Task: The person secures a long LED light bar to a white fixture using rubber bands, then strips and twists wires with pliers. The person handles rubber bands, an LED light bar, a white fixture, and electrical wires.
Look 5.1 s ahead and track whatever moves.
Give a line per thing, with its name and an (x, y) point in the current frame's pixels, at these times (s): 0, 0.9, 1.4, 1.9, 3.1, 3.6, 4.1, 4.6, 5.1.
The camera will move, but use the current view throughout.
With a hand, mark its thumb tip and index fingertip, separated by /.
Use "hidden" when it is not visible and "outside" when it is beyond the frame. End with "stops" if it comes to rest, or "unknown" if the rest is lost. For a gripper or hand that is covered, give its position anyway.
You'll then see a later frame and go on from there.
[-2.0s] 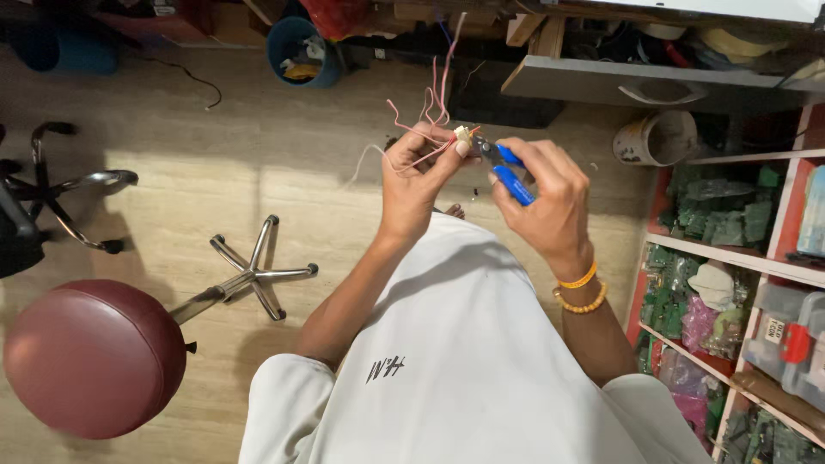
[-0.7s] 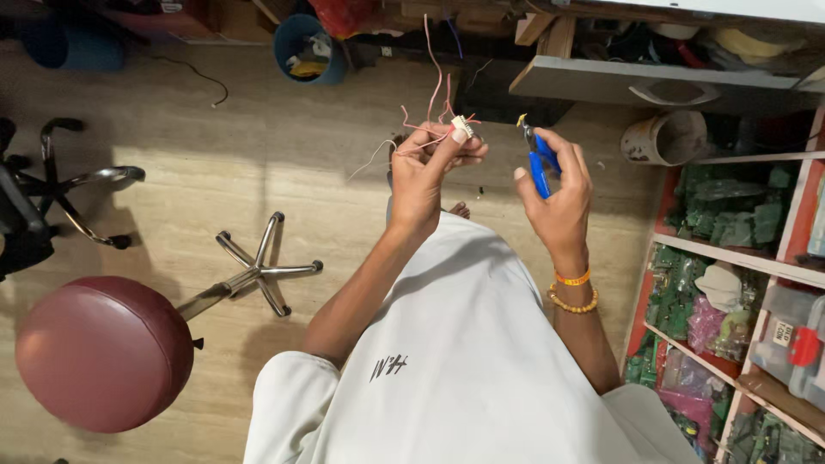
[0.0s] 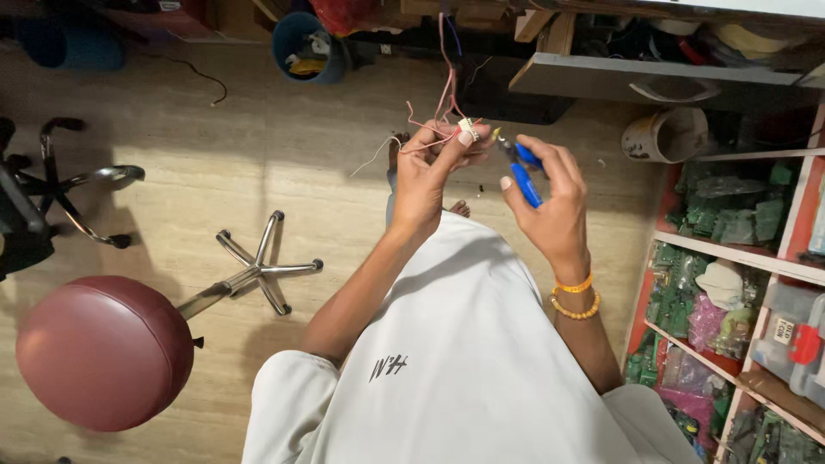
blue-handled cutting pliers: (520, 165) (525, 168) (532, 149) (533, 149) (508, 177) (503, 175) (455, 162) (454, 170) (439, 176)
pink wire bunch with white connector: (449, 124) (449, 127) (471, 146) (475, 148) (467, 130) (466, 127) (391, 126) (265, 71) (360, 136)
left hand: (465, 134)/(467, 136) (467, 139)/(471, 136) (479, 159)/(489, 165) (485, 163)/(487, 171) (483, 144)/(483, 150) (485, 140)/(491, 126) (402, 125)/(403, 121) (276, 68)/(281, 59) (361, 130)/(376, 113)
right hand: (509, 179)/(524, 140) (512, 178)/(527, 142) (506, 162)/(516, 141) (506, 164)/(518, 141) (494, 183)/(505, 157) (493, 178)/(502, 158) (452, 167)/(456, 147) (446, 178)/(448, 155) (428, 183)/(428, 161)

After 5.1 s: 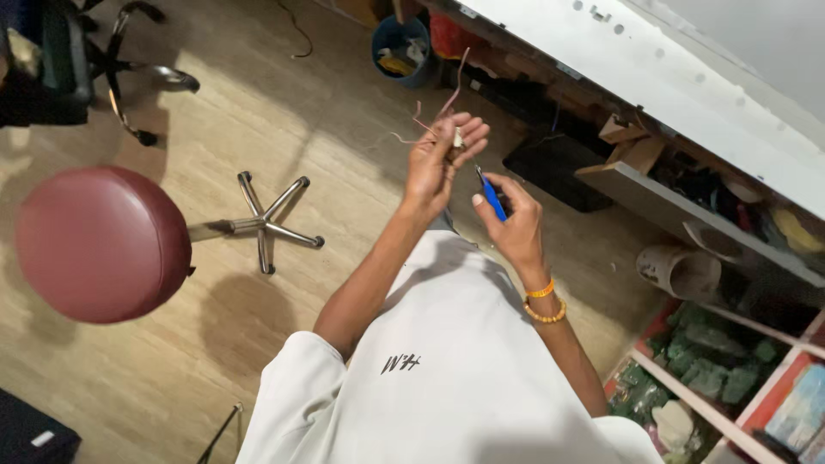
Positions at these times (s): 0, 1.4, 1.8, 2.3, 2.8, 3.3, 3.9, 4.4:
blue-handled cutting pliers: (491, 195) (567, 222) (549, 231) (548, 227) (544, 225) (527, 239) (539, 225) (492, 168)
pink wire bunch with white connector: (441, 126) (513, 176) (507, 179) (503, 174) (502, 177) (489, 186) (496, 192) (411, 144)
left hand: (445, 121)/(465, 115) (540, 190)/(546, 187) (531, 189)/(539, 185) (528, 187)/(535, 183) (528, 186)/(533, 186) (513, 195)/(511, 197) (513, 206)/(516, 210) (426, 158)/(426, 161)
right hand: (479, 196)/(488, 177) (545, 219)/(562, 208) (529, 230)/(546, 213) (529, 228)/(547, 211) (528, 225)/(543, 213) (520, 232)/(515, 224) (529, 222)/(534, 199) (485, 167)/(491, 148)

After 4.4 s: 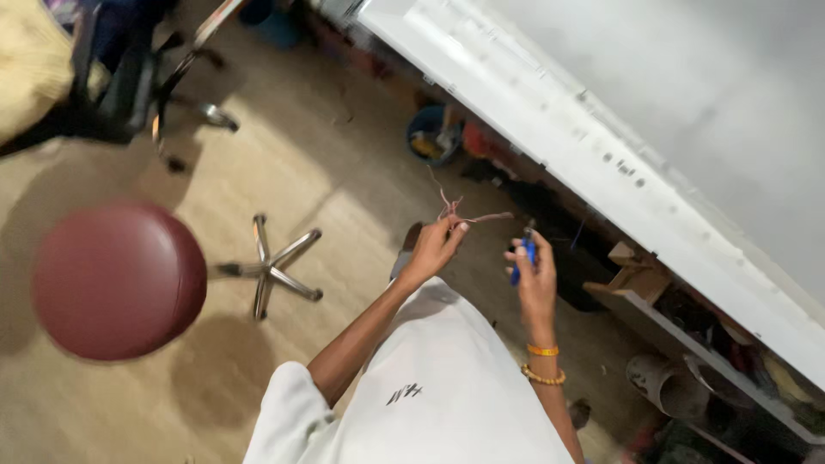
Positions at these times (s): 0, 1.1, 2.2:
blue-handled cutting pliers: (525, 253) (477, 33) outside
pink wire bunch with white connector: (452, 214) hidden outside
right hand: (520, 251)/(526, 234) (473, 39)/(481, 15) outside

